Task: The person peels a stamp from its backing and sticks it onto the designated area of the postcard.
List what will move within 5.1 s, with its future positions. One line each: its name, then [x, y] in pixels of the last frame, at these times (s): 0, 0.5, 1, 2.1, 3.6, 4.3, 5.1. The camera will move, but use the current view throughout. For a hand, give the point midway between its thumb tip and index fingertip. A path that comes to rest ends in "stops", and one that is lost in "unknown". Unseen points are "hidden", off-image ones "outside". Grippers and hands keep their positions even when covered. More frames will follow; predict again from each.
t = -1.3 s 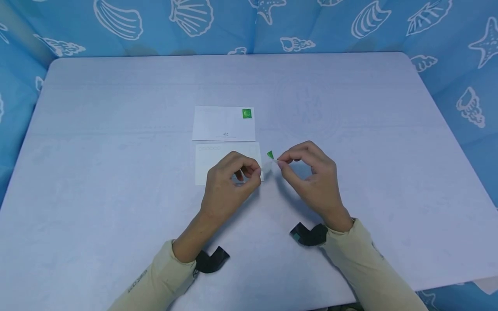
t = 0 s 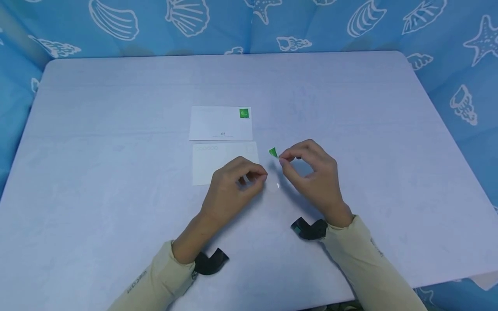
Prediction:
green stamp: [273, 153] [265, 157] [259, 164] [260, 170] [260, 156] [256, 149] [252, 145]
left hand: [267, 176] [260, 166] [257, 165] [257, 169] [232, 155] [198, 159] [197, 169]
right hand: [285, 160] [277, 165] [270, 169] [270, 168] [270, 156] [265, 148] [261, 144]

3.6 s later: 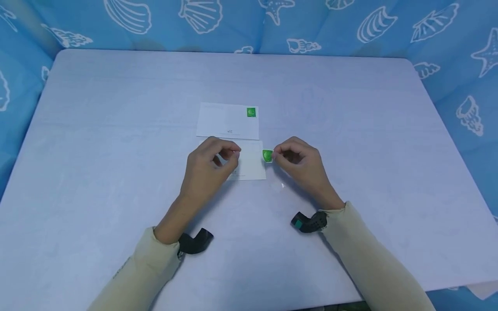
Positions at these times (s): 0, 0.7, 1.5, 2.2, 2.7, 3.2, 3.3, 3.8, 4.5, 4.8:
green stamp: [268, 155] [263, 149] [260, 145] [255, 145] stops
left hand: [240, 154] [207, 156] [205, 165] stops
right hand: [277, 156] [273, 148] [268, 144] [265, 145] [264, 146] [264, 143] [265, 142] [266, 146] [261, 153] [260, 155]

